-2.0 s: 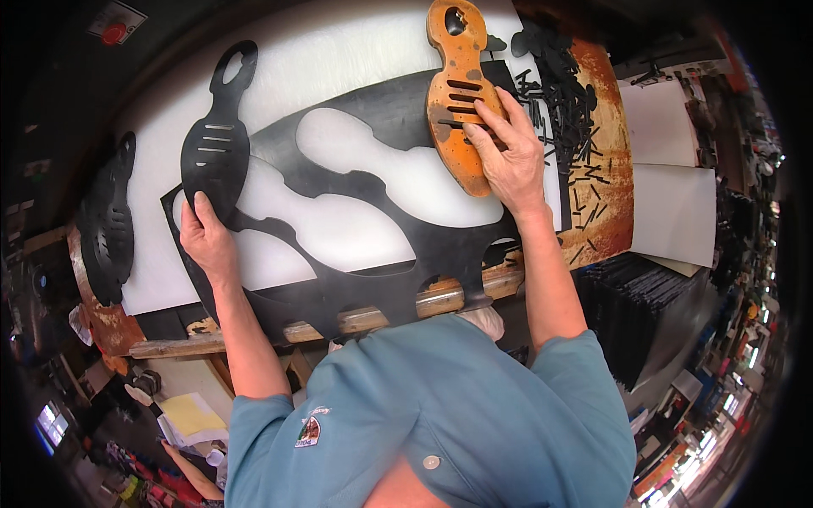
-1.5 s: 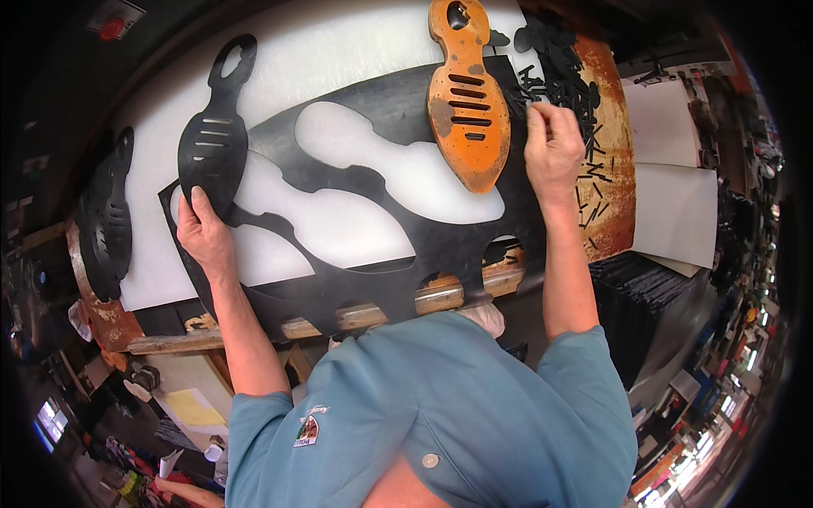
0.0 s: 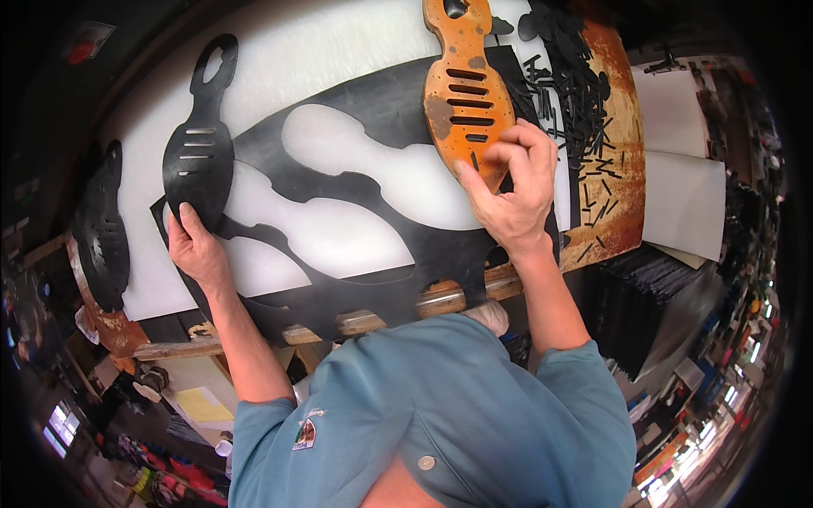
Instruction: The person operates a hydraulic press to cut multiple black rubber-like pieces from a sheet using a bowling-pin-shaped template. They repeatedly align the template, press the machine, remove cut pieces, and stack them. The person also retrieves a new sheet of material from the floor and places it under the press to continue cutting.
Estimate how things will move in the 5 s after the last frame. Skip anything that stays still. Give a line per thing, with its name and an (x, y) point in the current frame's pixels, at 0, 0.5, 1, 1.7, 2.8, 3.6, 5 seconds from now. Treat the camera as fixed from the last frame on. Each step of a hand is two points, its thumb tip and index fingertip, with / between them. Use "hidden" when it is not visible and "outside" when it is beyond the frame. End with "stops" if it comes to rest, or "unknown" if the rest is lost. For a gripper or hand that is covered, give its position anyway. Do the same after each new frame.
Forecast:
orange bowling-pin-shaped cutting die: (465, 91) (461, 72) (623, 67) (465, 66) (473, 87) (473, 87) (454, 71)
right hand: (457, 167)/(488, 131) (443, 145)/(480, 82) (694, 142)/(602, 29) (454, 141)/(503, 68) (501, 127)/(504, 114) (550, 96)/(554, 95) (441, 145)/(510, 65)

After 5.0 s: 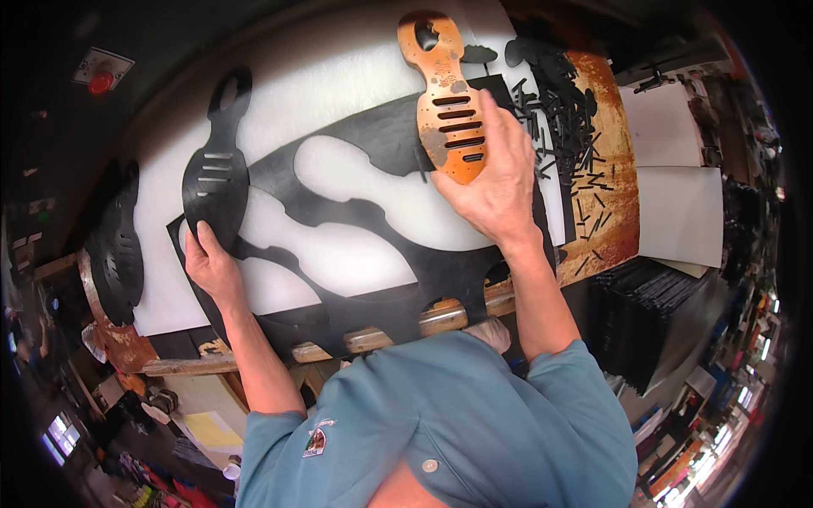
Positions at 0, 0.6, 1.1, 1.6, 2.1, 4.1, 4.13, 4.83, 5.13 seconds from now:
orange bowling-pin-shaped cutting die: (447, 102) (455, 119) (456, 127) (454, 116) (454, 116) (432, 147) (421, 149) (502, 127) (510, 164)
black rubber sheet with cutouts: (368, 221) (368, 221) (368, 221) (368, 221) (368, 221) (343, 290) (344, 294) (313, 320) (308, 324)
black slotted rubber piece: (217, 165) (212, 168) (199, 177) (206, 174) (217, 164) (129, 241) stops
left hand: (199, 222)/(212, 213) (192, 227)/(201, 218) (180, 238)/(186, 230) (186, 236)/(193, 228) (200, 220)/(208, 211) (252, 289)/(240, 266) (252, 291)/(241, 269) (256, 290)/(251, 287) (255, 295)/(250, 295)
right hand: (439, 171)/(498, 92) (487, 160)/(501, 134) (485, 155)/(495, 125) (504, 136)/(497, 107) (512, 116)/(508, 93) (446, 222)/(464, 156) (438, 224)/(453, 158) (489, 185)/(515, 138) (391, 337)/(373, 313)

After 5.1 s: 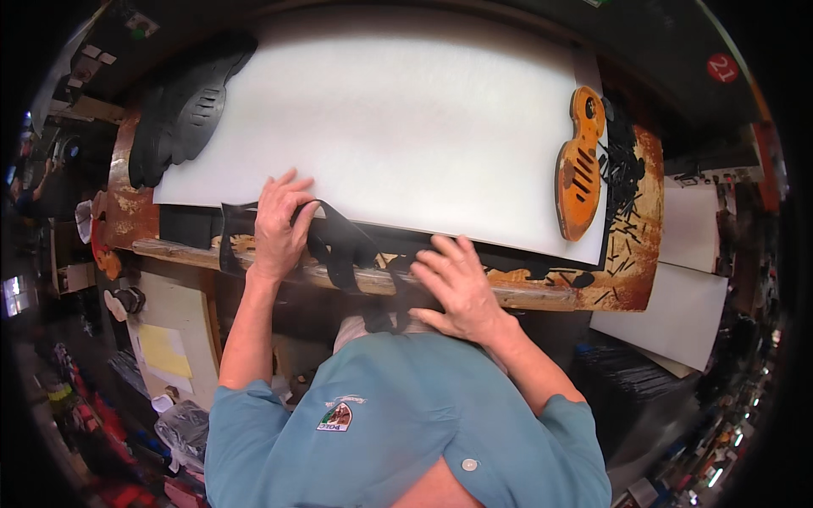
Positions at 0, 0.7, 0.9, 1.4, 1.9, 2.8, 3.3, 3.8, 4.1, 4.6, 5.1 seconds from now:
black rubber sheet with cutouts: (349, 257) (420, 337) (399, 360) (412, 407) (499, 448) (442, 463) (442, 463) hidden hidden hidden hidden
thick stack of black rubber pieces: (184, 112) (184, 112) (184, 112) (184, 112) (184, 112) (184, 112) (184, 112) (184, 112) (184, 112) (184, 112) (175, 128)
left hand: (313, 204)/(310, 200) (377, 350)/(382, 348) (367, 386)/(371, 382) (366, 378)/(369, 367) outside/(523, 507) (393, 475)/(395, 468) (410, 427)/(411, 418) (327, 348)/(333, 339) (221, 272)/(228, 264) (137, 160)/(138, 159) (155, 131)/(148, 136)
right hand: (426, 299)/(424, 264) (451, 396)/(453, 382) (406, 423)/(411, 414) (408, 452)/(414, 448) outside (343, 461)/(345, 460) (438, 441)/(443, 436) (419, 353)/(425, 342) (319, 267)/(317, 249) (245, 118)/(264, 87) (205, 110)/(223, 82)

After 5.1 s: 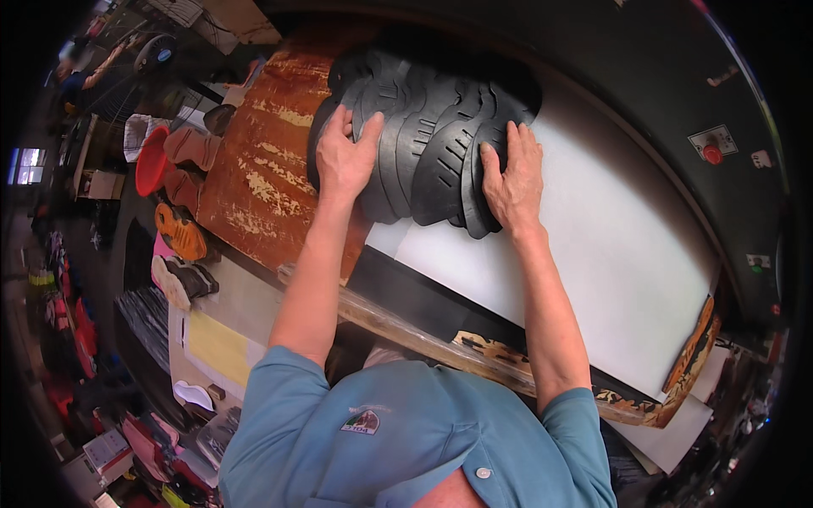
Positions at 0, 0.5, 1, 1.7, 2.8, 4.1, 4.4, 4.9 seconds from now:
thick stack of black rubber pieces: (432, 142) (416, 131) (493, 108) (556, 207) (542, 224) (530, 219) (532, 225) (531, 196)
black slotted rubber piece: hidden hidden hidden hidden hidden (562, 119) (519, 160) hidden
left hand: (380, 117)/(341, 106) (419, 127)/(372, 98) (486, 191)/(468, 91) (498, 237)/(535, 169) (449, 228)/(498, 163) (462, 217)/(475, 178) (463, 210)/(483, 169) (471, 197)/(485, 138)
right hand: (484, 149)/(512, 127) (450, 125)/(473, 104) (514, 176)/(542, 137) (550, 268)/(573, 242) (571, 237)/(639, 174) (649, 129)/(651, 114) (567, 169)/(563, 159) (566, 238)/(575, 167)

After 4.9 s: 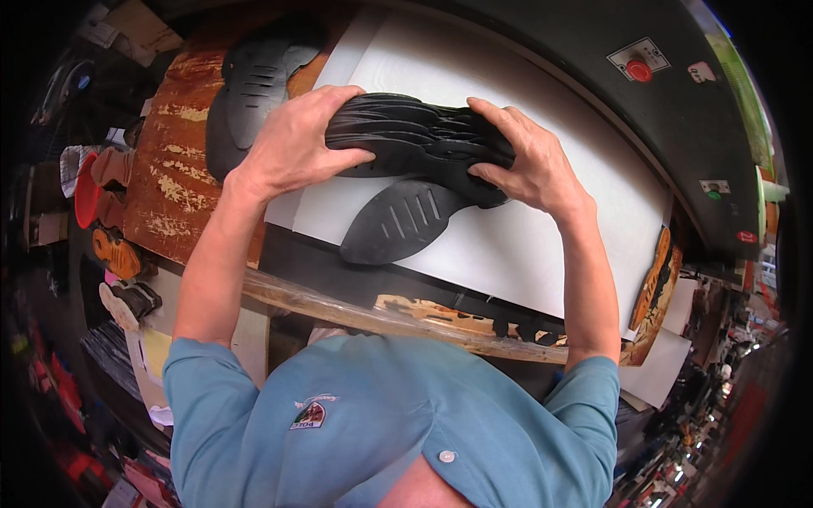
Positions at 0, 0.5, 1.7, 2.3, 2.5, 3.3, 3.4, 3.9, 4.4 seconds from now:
thick stack of black rubber pieces: (417, 135) (419, 130) (379, 128) (395, 118) (407, 122) (413, 125) (411, 122) (402, 125) (413, 126)
black slotted rubber piece: (417, 213) (417, 213) (417, 213) (417, 213) (417, 213) (429, 239) (421, 230) (416, 202) (411, 174)
left hand: (361, 152)/(363, 87) (358, 160)/(358, 89) (341, 162)/(323, 104) (374, 147)/(351, 97) (372, 148)/(348, 98) (376, 144)/(348, 96) (376, 142)/(349, 96) (361, 159)/(355, 94) (362, 148)/(349, 83)
right hand: (477, 178)/(471, 100) (460, 165)/(499, 81) (432, 160)/(444, 79) (413, 132)/(405, 75) (426, 197)/(421, 148) (445, 247)/(459, 216) (443, 235)/(451, 218) (438, 166)/(455, 109) (465, 190)/(521, 102)

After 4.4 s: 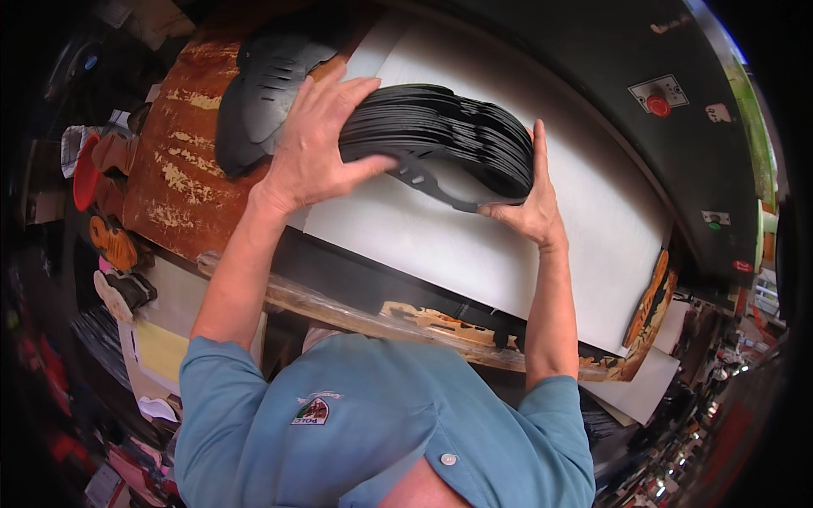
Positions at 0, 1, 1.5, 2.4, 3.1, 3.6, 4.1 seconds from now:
thick stack of black rubber pieces: (434, 136) (418, 149) (404, 154) (419, 178) (419, 210) (386, 221) (217, 373)
left hand: (382, 154)/(376, 87) (392, 183)/(389, 107) (410, 177)/(411, 109) (390, 185)/(386, 112) (402, 212)/(378, 143) (392, 198)/(340, 145) (231, 331)/(218, 303)
right hand: (478, 203)/(540, 120) (425, 199)/(459, 102) (429, 180)/(433, 112) (463, 209)/(488, 131) (469, 211)/(506, 154) (492, 182)/(517, 141) (310, 339)/(319, 289)

